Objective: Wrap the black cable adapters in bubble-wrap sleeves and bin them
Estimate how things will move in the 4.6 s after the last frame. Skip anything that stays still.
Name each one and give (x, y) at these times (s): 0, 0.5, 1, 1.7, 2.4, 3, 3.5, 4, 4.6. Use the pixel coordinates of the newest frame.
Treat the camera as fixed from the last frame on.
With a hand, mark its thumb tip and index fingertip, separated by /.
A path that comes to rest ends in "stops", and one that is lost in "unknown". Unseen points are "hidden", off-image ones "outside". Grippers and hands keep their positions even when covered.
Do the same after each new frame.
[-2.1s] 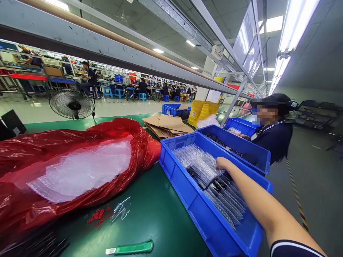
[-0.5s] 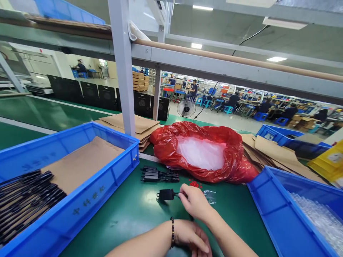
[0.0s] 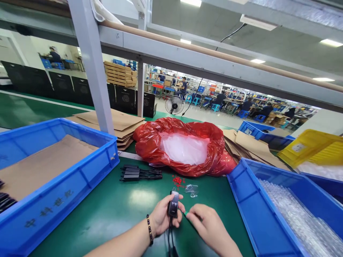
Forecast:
green utility knife: (189, 217) (194, 210) (186, 204) (182, 206) stops
left hand: (174, 192)/(182, 196) (171, 187)/(182, 196) (174, 191)/(182, 203) stops
right hand: (188, 214)/(188, 222) (192, 206)/(192, 207) (189, 199)/(184, 201) (185, 199)/(184, 210) (184, 200)/(184, 210) (184, 199)/(184, 210) (184, 198)/(184, 210) (183, 198)/(183, 211) (181, 201)/(182, 216)

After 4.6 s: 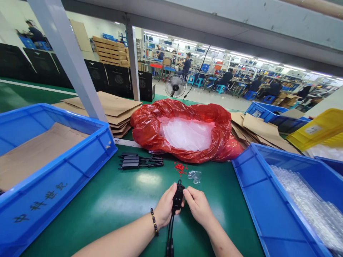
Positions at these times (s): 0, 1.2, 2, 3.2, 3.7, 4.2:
green utility knife: (185, 191) hidden hidden (228, 189) stops
black cable adapter: (178, 198) (181, 184) (183, 186) (185, 187) (195, 184) (187, 193)
bubble-wrap sleeve: hidden (203, 144) (204, 184) (192, 177) (204, 174) (190, 193)
left hand: (176, 182)/(182, 193) (186, 193)/(183, 191) (186, 198)/(189, 190) (187, 194)/(182, 178) (191, 201)/(190, 195) (189, 200)/(193, 195)
right hand: (184, 191)/(184, 204) (199, 149)/(199, 149) (217, 176)/(214, 175) unknown

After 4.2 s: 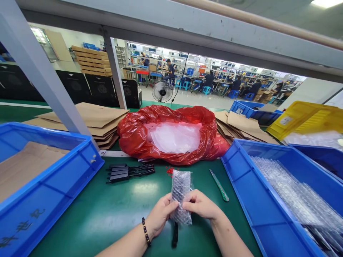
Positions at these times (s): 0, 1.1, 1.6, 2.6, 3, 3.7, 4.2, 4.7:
green utility knife: (219, 186) (219, 186) (219, 186) (219, 186) (219, 186) (219, 186) (213, 179) (206, 179)
black cable adapter: (178, 198) (191, 193) (237, 193) (235, 189) stops
bubble-wrap sleeve: (182, 196) (190, 190) (234, 184) (240, 190) stops
black cable adapter: hidden hidden (118, 178) (118, 178) (118, 183) (169, 187) (169, 195) (171, 197)
left hand: (180, 204)/(185, 198) (182, 205)/(181, 199) (181, 202)/(181, 202) (184, 218)/(183, 222) (184, 232)/(184, 236) (172, 190)/(172, 190) (165, 185)/(177, 188) (167, 186)/(177, 194)
right hand: (183, 203)/(187, 212) (192, 192)/(195, 201) (243, 185)/(237, 184) (166, 174)/(165, 176) (136, 179)/(136, 180) (178, 200)/(182, 206) (207, 177)/(206, 178) (203, 178)/(201, 174)

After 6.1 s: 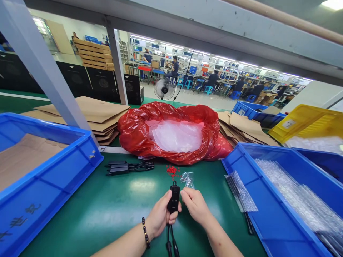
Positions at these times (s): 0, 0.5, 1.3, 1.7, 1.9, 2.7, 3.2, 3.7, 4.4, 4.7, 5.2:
green utility knife: (182, 191) (182, 189) (190, 183) (208, 179) (210, 181) (222, 191) stops
black cable adapter: (174, 199) (173, 199) (171, 196) (172, 189) (174, 188) (173, 191) (182, 197) (188, 207) (180, 198) (188, 191) (183, 199)
bubble-wrap sleeve: hidden hidden hidden hidden hidden (196, 166) (205, 180) (203, 186) (187, 188) (197, 184) (187, 200)
left hand: (171, 189)/(178, 201) (172, 189)/(178, 198) (169, 188)/(175, 191) (178, 201)/(177, 193) (179, 197)/(177, 195) (177, 201)/(179, 193) (182, 210)/(184, 206) (184, 218)/(186, 212) (181, 202)/(181, 200) (185, 211)/(184, 198) (183, 209)/(186, 200)
right hand: (182, 189)/(187, 203) (183, 189)/(182, 197) (188, 180)/(191, 189) (202, 176)/(205, 177) (202, 165)/(202, 166) (196, 180)/(197, 180) (205, 177)/(201, 177) (203, 179)/(197, 179) (187, 196)/(187, 204) (194, 188)/(192, 197) (186, 204)/(184, 213)

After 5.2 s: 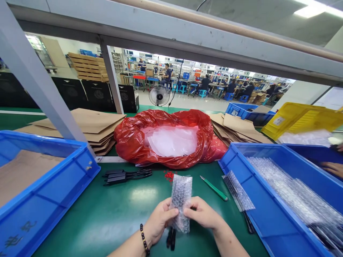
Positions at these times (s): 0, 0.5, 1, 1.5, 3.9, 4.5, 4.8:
green utility knife: (214, 188) (214, 188) (214, 188) (214, 188) (214, 188) (214, 188) (208, 183)
black cable adapter: (178, 202) (180, 208) (176, 200) (230, 192) hidden (230, 193) (230, 193)
bubble-wrap sleeve: (181, 203) (183, 213) (179, 198) (229, 186) (232, 191) stops
black cable adapter: hidden hidden hidden (116, 180) (169, 196) (166, 199) (169, 202)
left hand: (180, 213)/(183, 204) (185, 221)/(186, 217) (180, 209)/(181, 202) (182, 209)/(181, 210) (171, 199)/(174, 202) (164, 191)/(173, 190) (164, 191)/(176, 195)
right hand: (183, 208)/(182, 217) (188, 192)/(186, 204) (182, 198)/(183, 208) (232, 185)/(232, 189) (176, 219)/(173, 227) (172, 218)/(177, 221) (209, 183)/(208, 180)

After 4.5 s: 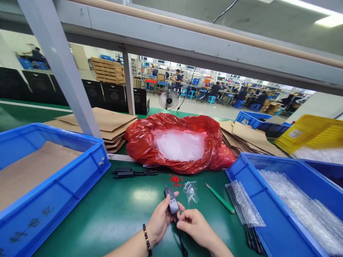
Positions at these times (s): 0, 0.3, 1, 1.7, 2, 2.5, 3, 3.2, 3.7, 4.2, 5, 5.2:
green utility knife: (221, 198) (214, 192) (188, 199) (186, 200) (187, 200) (186, 201) (190, 196) (182, 198) (212, 187) (215, 191) (221, 200) hidden
black cable adapter: (172, 202) (175, 206) (177, 207) (178, 209) (179, 208) (179, 209) (175, 205) (174, 205) (174, 198) (174, 195) (181, 199) (188, 207)
bubble-wrap sleeve: hidden hidden hidden hidden hidden hidden hidden hidden hidden (191, 154) (196, 188) (209, 186)
left hand: (171, 194)/(179, 194) (170, 194)/(182, 200) (175, 197)/(181, 210) (175, 199)/(182, 209) (176, 199)/(182, 207) (176, 199)/(182, 207) (173, 195)/(180, 207) (173, 195)/(178, 204) (180, 212)/(179, 202) (179, 204)/(179, 202) (182, 210)/(185, 205) (185, 220)/(189, 220)
right hand: (177, 223)/(181, 227) (216, 192)/(215, 189) (190, 200)/(187, 204) (186, 199)/(187, 209) (187, 198)/(188, 210) (185, 199)/(187, 210) (182, 197)/(188, 200) (179, 199)/(180, 205) (204, 187)/(208, 187) (190, 162)/(188, 162) (197, 192)/(192, 193) (210, 185)/(206, 186)

